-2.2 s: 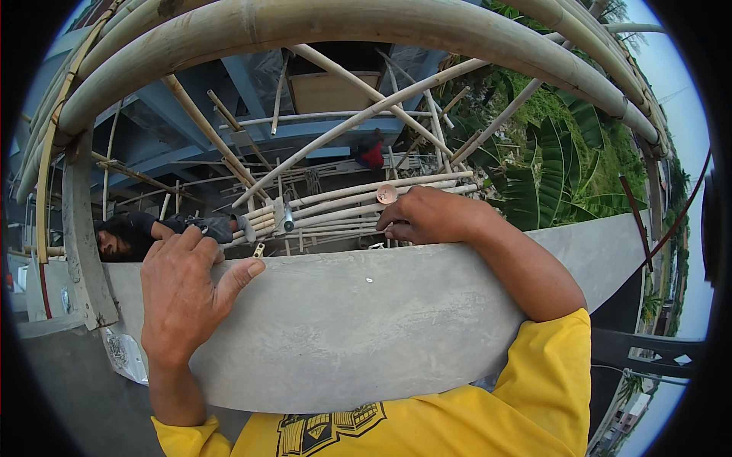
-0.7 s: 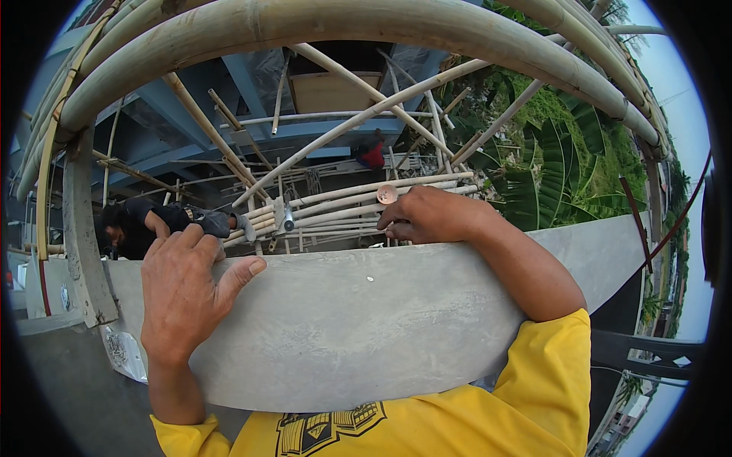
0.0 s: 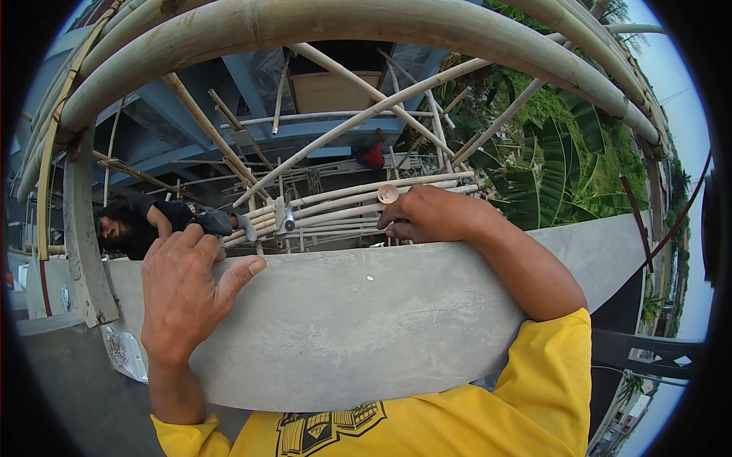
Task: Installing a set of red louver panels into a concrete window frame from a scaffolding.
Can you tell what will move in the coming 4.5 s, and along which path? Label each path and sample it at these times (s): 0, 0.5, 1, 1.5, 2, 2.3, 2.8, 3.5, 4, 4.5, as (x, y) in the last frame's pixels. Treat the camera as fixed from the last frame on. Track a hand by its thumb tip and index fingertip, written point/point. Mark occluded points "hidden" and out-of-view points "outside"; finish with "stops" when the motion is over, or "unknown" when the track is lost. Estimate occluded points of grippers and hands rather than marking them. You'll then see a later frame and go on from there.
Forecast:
left hand: (256, 263)/(214, 263) (258, 263)/(214, 266) (254, 258)/(204, 266) (241, 256)/(202, 262) (238, 248)/(199, 259) (240, 247)/(197, 259) (233, 246)/(190, 254) (249, 247)/(201, 261) (255, 247)/(206, 256) (258, 251)/(208, 259)
right hand: (392, 232)/(382, 226) (393, 233)/(383, 227) (385, 230)/(377, 224) (381, 230)/(373, 224) (378, 228)/(371, 221) (377, 229)/(370, 220) (374, 226)/(366, 218) (387, 228)/(379, 219) (388, 223)/(383, 216) (395, 220)/(388, 214)

